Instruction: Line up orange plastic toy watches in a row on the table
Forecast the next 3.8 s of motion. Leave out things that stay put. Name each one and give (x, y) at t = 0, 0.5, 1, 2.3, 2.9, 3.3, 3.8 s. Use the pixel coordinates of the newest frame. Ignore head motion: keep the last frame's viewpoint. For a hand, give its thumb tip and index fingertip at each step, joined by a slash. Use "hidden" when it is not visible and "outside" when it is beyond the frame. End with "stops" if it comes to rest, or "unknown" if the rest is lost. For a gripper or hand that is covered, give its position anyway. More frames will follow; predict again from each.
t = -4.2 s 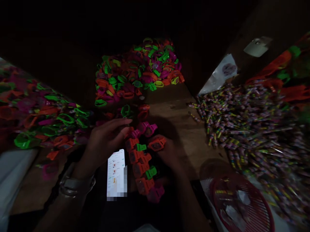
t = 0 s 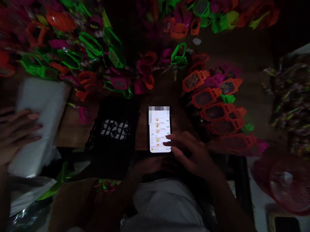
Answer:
orange toy watch with yellowish face: hidden hidden hidden outside outside outside (247, 95)
left hand: (170, 157)/(179, 155) (186, 165)/(196, 167) (181, 173)/(186, 161) (218, 203)/(213, 179) (244, 187)/(241, 161) (130, 171)/(123, 153) (223, 137)/(240, 125)
right hand: (171, 149)/(165, 138) (169, 155)/(162, 143) (187, 173)/(179, 157) unknown

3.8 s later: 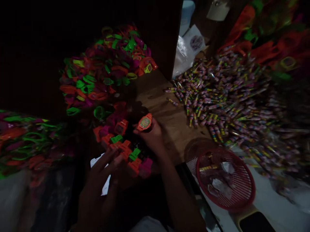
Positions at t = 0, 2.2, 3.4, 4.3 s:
left hand: (117, 173)/(123, 158) (64, 152)/(78, 133) unknown

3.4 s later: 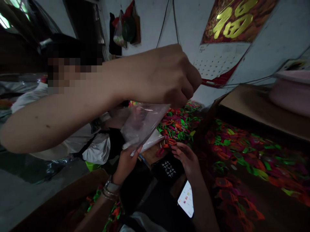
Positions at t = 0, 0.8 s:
left hand: (141, 147)/(143, 145) (138, 133)/(137, 126)
right hand: (177, 148)/(177, 144) (171, 151)/(171, 142)

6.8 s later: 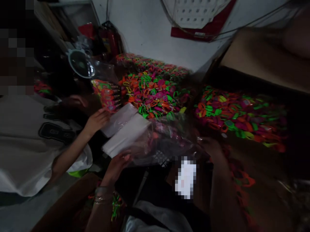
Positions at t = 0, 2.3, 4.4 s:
clear plastic bag: (164, 142) (157, 155) (157, 157)
left hand: (131, 155)/(131, 152) (115, 176)/(115, 171) (119, 161)/(119, 162)
right hand: (197, 142)/(195, 142) (181, 129)/(179, 128) (180, 130)/(183, 130)

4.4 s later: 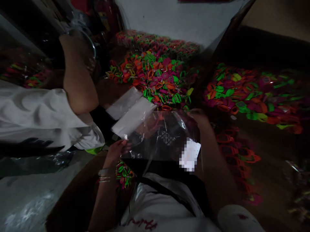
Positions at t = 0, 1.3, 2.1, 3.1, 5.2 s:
clear plastic bag: (162, 137) (169, 136) (169, 133) (165, 119) (165, 119)
left hand: (128, 140)/(128, 141) (130, 142)/(131, 141) (131, 145)/(133, 141) (157, 153)/(160, 148) (191, 180)/(197, 189)
right hand: (186, 112)/(189, 112) (193, 111)/(197, 108) unknown

